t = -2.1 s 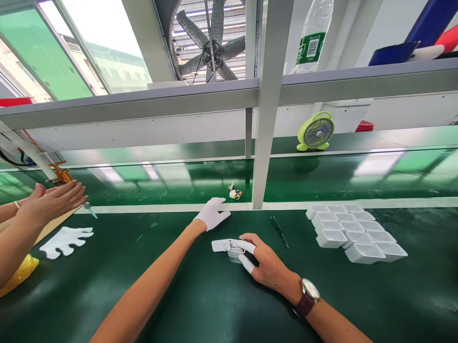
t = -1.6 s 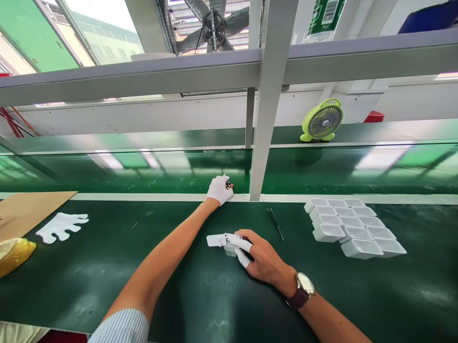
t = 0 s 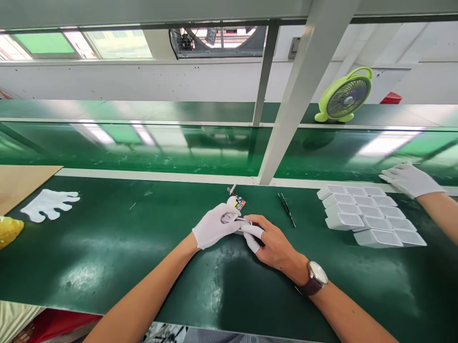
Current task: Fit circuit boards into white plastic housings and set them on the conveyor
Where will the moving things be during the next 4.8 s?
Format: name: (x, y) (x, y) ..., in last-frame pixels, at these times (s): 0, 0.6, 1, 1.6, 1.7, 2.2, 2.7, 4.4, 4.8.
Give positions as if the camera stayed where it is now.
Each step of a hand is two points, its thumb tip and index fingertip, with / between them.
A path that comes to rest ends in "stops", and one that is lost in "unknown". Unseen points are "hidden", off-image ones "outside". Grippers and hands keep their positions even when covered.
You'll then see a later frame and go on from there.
white plastic housing with circuit board and lid: (240, 225) (236, 219) (236, 217) (239, 221) (240, 225) hidden (229, 259) (199, 163) (158, 162)
left hand: (239, 223)/(238, 215) (235, 227)/(235, 217) (235, 233)/(235, 219) (236, 231)/(234, 209) (240, 234)/(234, 200) (247, 235)/(246, 215) (247, 237)/(245, 213) (201, 155)/(196, 154) (223, 182)/(211, 168)
right hand: (249, 233)/(237, 225) (248, 234)/(235, 221) (248, 234)/(233, 221) (250, 231)/(239, 220) (253, 224)/(250, 213) (252, 220)/(244, 213) (250, 220)/(242, 215) (243, 242)/(231, 231) (246, 237)/(236, 226)

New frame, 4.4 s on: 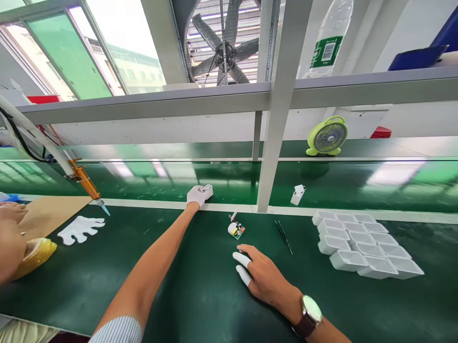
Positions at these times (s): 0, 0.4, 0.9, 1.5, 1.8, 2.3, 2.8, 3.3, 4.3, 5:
white plastic housing with circuit board and lid: (206, 192) (181, 191) (181, 191) (181, 191) (181, 191) (181, 191) (181, 191) (181, 191) hidden hidden
circuit board with wired white lid: (236, 230) (236, 230) (237, 229) (243, 233) (246, 235) (244, 241) (245, 243) (252, 242) stops
white plastic housing: (348, 260) (348, 260) (306, 261) (261, 261) (224, 229) (226, 232) (226, 231) (229, 241) (230, 236) (230, 234)
left hand: (209, 186)/(205, 186) (226, 210)/(216, 198) (238, 235)/(238, 218) (261, 283)/(263, 236) (231, 236)/(229, 215) (228, 246)/(231, 218) (233, 239)/(234, 223) (231, 257)/(234, 221) (224, 246)/(233, 223) (236, 244)/(224, 213)
right hand: (242, 267)/(231, 255) (245, 263)/(236, 250) (340, 259)/(329, 252) (283, 277)/(260, 268) (258, 239)/(251, 226) (252, 254)/(246, 233) (257, 253)/(246, 234) (260, 251)/(254, 233) stops

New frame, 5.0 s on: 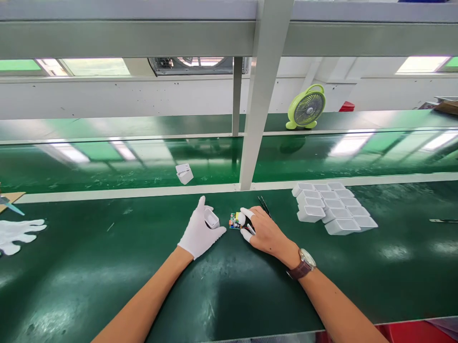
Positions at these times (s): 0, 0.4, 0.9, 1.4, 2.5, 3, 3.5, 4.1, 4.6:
circuit board with wired white lid: (237, 220) (233, 218) (223, 228) (223, 228) (224, 227) (224, 227) (225, 226) stops
white plastic housing: (211, 219) (212, 221) (218, 228) (219, 229) (221, 229) (221, 229) (224, 228) (228, 227) (228, 226)
left hand: (219, 226)/(203, 196) (214, 231)/(210, 200) (218, 234)/(219, 206) (219, 234)/(221, 206) (220, 233)/(223, 209) (222, 232)/(225, 209) unknown
right hand: (246, 229)/(238, 213) (246, 228)/(238, 209) (239, 236)/(228, 221) (238, 237)/(225, 221) (238, 236)/(224, 221) (236, 237)/(224, 220) (235, 234)/(230, 216) (235, 235)/(224, 226) (235, 234)/(225, 229)

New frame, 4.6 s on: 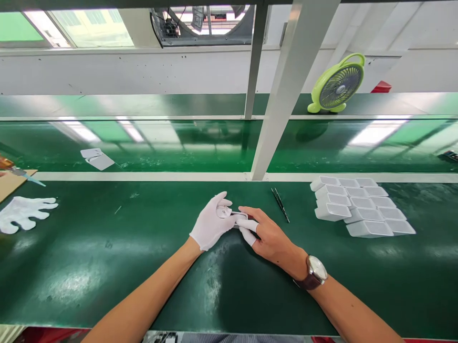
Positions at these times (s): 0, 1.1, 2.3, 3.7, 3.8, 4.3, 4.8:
left hand: (235, 218)/(226, 195) (231, 221)/(232, 213) (229, 225)/(233, 214) (235, 229)/(234, 217) (235, 228)/(234, 216) (235, 226)/(233, 208) (240, 224)/(239, 206)
right hand: (245, 229)/(235, 223) (245, 229)/(237, 217) (244, 231)/(231, 220) (244, 230)/(239, 212) (244, 230)/(239, 212) (245, 230)/(235, 218) (252, 213)/(244, 208)

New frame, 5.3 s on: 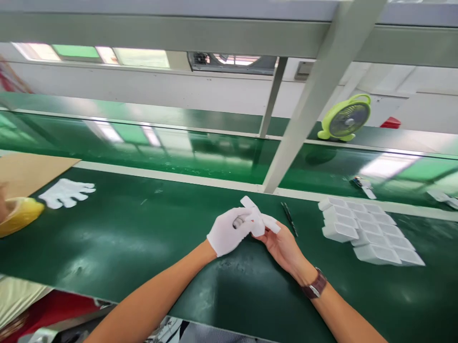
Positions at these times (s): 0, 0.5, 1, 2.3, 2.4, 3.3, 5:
white plastic housing: (256, 223) (245, 229) (247, 227) (240, 217) (228, 198) (207, 162) hidden
left hand: (251, 222)/(252, 213) (252, 243)/(243, 199) (251, 247)/(252, 210) (244, 224)/(238, 203) (230, 203)/(224, 189) (235, 175)/(225, 163) unknown
right hand: (264, 219)/(258, 216) (260, 238)/(256, 223) (260, 241)/(251, 229) (256, 235)/(253, 217) (255, 235)/(249, 218) (249, 242)/(244, 230) unknown

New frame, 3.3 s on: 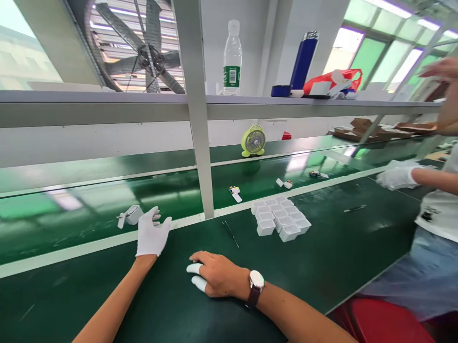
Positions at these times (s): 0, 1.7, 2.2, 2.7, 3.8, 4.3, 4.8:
circuit board with wired white lid: (235, 191) hidden (328, 239) (310, 258) (309, 270) stops
circuit board with wired white lid: (316, 174) (316, 174) (316, 174) (316, 174) (276, 179) (256, 175) (241, 209)

